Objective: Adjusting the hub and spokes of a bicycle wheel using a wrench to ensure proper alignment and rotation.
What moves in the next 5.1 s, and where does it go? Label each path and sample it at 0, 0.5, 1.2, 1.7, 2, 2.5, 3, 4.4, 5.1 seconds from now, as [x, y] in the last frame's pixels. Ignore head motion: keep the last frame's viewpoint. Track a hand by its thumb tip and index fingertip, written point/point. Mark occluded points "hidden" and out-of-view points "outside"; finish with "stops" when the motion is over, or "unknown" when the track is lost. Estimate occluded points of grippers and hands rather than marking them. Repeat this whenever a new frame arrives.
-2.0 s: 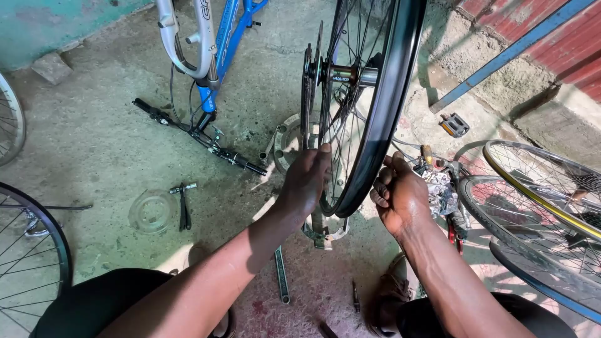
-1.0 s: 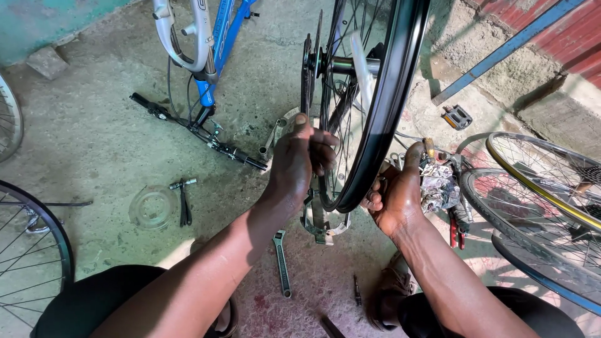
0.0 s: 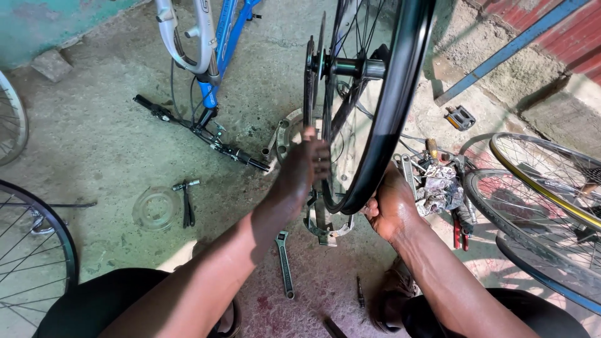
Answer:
left hand: [318, 134]/[329, 142] [297, 127]/[319, 142] [287, 114]/[307, 128] [286, 123]/[310, 142] [294, 121]/[319, 142] [297, 121]/[325, 148] [309, 147]/[320, 160] [326, 150]/[329, 160] [339, 159]/[331, 157]
right hand: [372, 170]/[376, 181] [372, 169]/[374, 179] [372, 168]/[371, 179] [372, 166]/[370, 176] [384, 162]/[382, 172] [383, 169]/[390, 192] [384, 208]/[388, 210] [381, 220]/[389, 222] [377, 221]/[386, 221]

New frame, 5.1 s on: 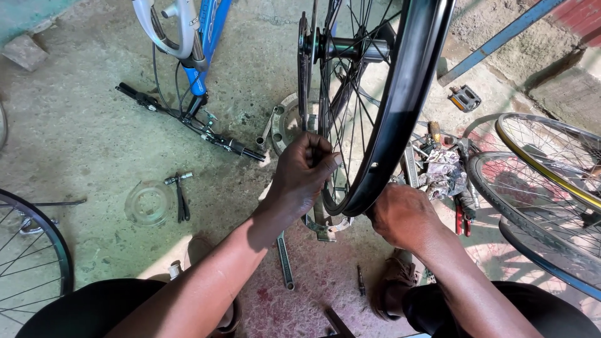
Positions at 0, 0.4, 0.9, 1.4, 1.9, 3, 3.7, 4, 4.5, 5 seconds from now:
left hand: [337, 154]/[328, 151] [332, 157]/[329, 154] [309, 115]/[335, 145] [316, 142]/[323, 150] [307, 137]/[316, 146] [320, 139]/[328, 152] [306, 132]/[319, 143] [332, 140]/[332, 136] [300, 116]/[322, 135] [308, 127]/[319, 135]
right hand: [378, 217]/[389, 216] [374, 216]/[385, 214] [381, 220]/[391, 219] [372, 214]/[375, 217] [359, 210]/[363, 212] [355, 221]/[367, 217] [351, 212]/[367, 221] [345, 210]/[362, 219] [353, 212]/[368, 220] [352, 212]/[366, 219]

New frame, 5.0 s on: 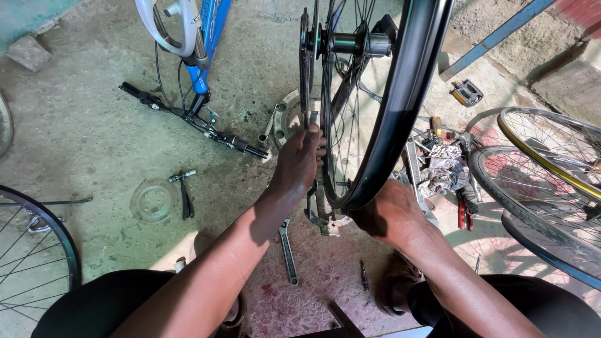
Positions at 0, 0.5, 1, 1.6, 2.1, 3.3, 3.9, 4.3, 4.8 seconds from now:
black spoked bicycle wheel with hub and disc rotor: [373, 77] [373, 77] [371, 78] [370, 76] [369, 76] [360, 76] [359, 77] [360, 77] [368, 77]
left hand: [310, 123]/[320, 131] [322, 120]/[322, 123] [276, 85]/[331, 111] [299, 109]/[313, 121] [318, 118]/[329, 128] [279, 108]/[305, 120] [305, 118]/[313, 129] [310, 124]/[310, 129] [327, 123]/[326, 129]
right hand: [354, 207]/[368, 213] [344, 205]/[357, 211] [351, 204]/[363, 208] [349, 205]/[360, 208] [358, 207]/[370, 210] [357, 218]/[370, 223] [365, 224]/[371, 226] [336, 224]/[365, 217] [357, 217]/[366, 221]

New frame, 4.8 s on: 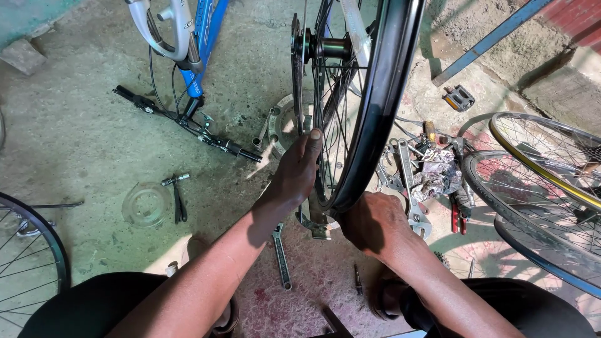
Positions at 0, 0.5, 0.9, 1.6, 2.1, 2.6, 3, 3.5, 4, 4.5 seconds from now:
left hand: [315, 125]/[317, 132] [331, 142]/[317, 137] [286, 115]/[323, 137] [295, 130]/[309, 138] [300, 123]/[336, 153] [298, 130]/[312, 138] [302, 131]/[312, 140] stops
right hand: [348, 220]/[357, 224] [346, 220]/[351, 218] [360, 204]/[366, 213] [353, 220]/[356, 215] [358, 222]/[369, 216] [365, 223]/[370, 229] [361, 233]/[367, 220] [358, 231]/[365, 225] [357, 225]/[366, 221] [358, 229]/[366, 216]

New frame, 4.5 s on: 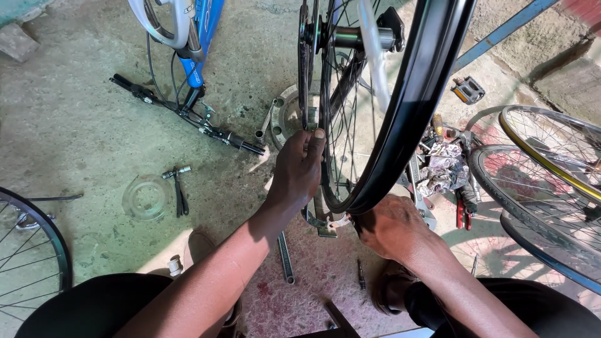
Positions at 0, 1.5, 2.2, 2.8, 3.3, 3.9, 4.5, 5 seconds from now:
left hand: [314, 130]/[319, 141] [329, 123]/[336, 100] [314, 126]/[322, 126] [317, 106]/[344, 96] [321, 125]/[334, 133] [320, 120]/[323, 130] [306, 98]/[323, 94] [314, 118]/[314, 126]
right hand: [367, 229]/[375, 215] [392, 225]/[376, 218] [362, 242]/[368, 226] [360, 230]/[364, 222] [366, 238]/[366, 223] [345, 229]/[355, 226] [346, 217]/[358, 220] [345, 213]/[358, 215]

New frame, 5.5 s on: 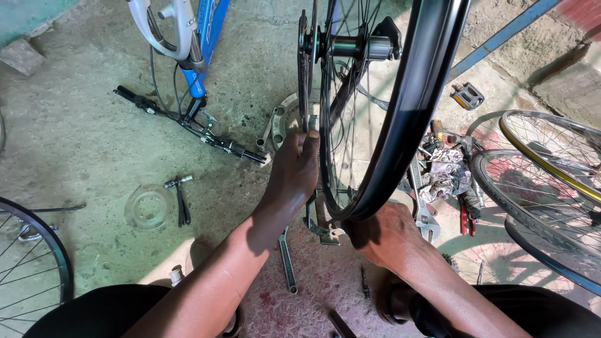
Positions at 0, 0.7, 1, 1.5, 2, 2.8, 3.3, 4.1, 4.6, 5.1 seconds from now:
left hand: [311, 129]/[314, 137] [315, 128]/[317, 136] [315, 126]/[316, 137] [318, 121]/[337, 140] [297, 126]/[317, 139] [314, 141]/[324, 155] [309, 111]/[347, 136] [320, 139]/[330, 150] [318, 129]/[329, 138] [338, 134]/[328, 147]
right hand: [344, 215]/[359, 217] [341, 215]/[358, 215] [342, 217]/[359, 216] [343, 222]/[359, 220] [344, 221]/[361, 222] [344, 218]/[360, 222] [343, 217]/[358, 224] [342, 219]/[357, 228] [340, 220]/[355, 232] [336, 225]/[354, 233]

